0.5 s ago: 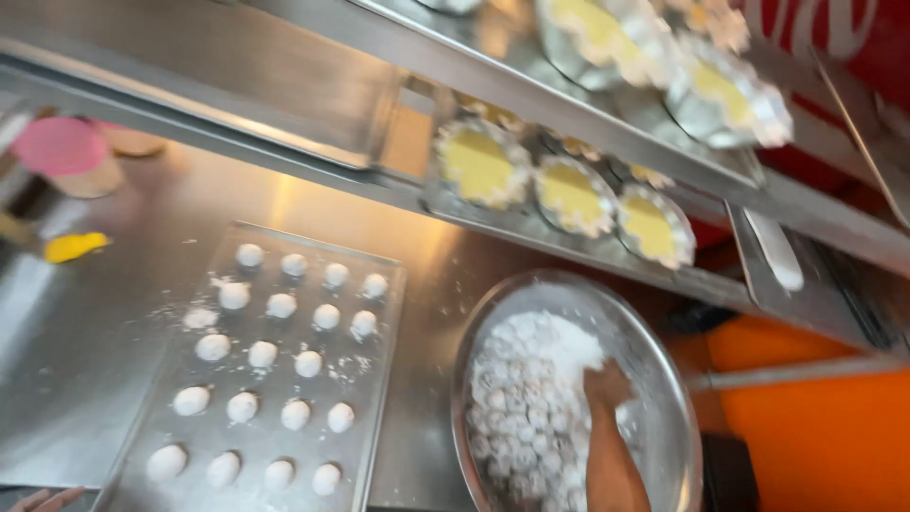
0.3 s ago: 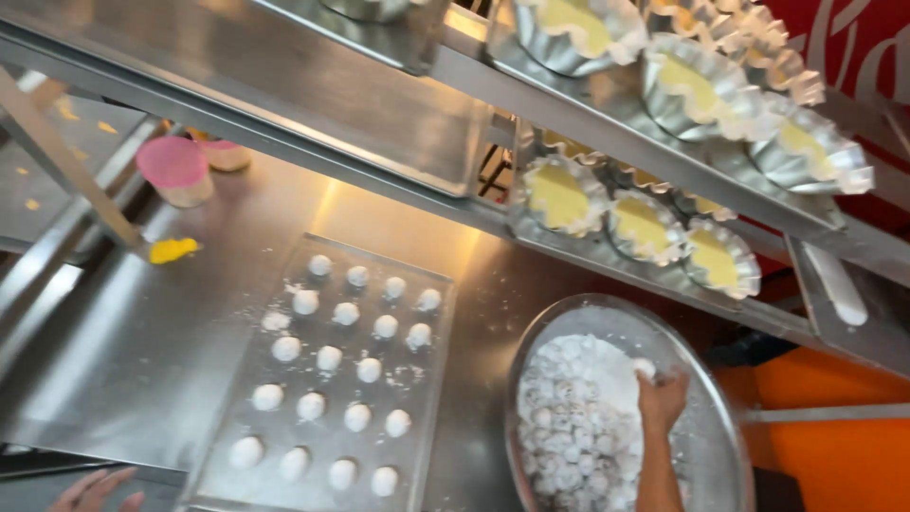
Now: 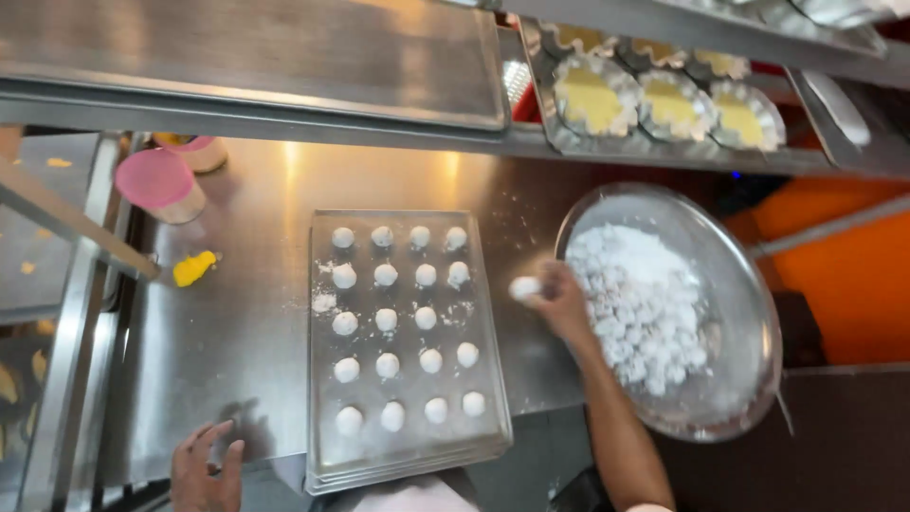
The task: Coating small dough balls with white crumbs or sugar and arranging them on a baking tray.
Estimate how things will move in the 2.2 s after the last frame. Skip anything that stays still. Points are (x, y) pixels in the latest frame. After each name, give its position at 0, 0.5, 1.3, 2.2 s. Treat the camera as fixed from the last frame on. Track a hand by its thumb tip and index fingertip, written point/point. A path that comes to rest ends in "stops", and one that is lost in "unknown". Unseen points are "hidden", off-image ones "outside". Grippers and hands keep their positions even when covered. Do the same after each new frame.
white-coated dough ball: (523, 289) (454, 318) (479, 317) (475, 311)
left hand: (241, 441)/(232, 426) (238, 427)/(238, 409) (306, 441)/(291, 427) (360, 466)/(357, 433)
right hand: (530, 296)/(544, 267) (460, 317)/(461, 311) (584, 391)/(585, 365) (526, 367)/(516, 383)

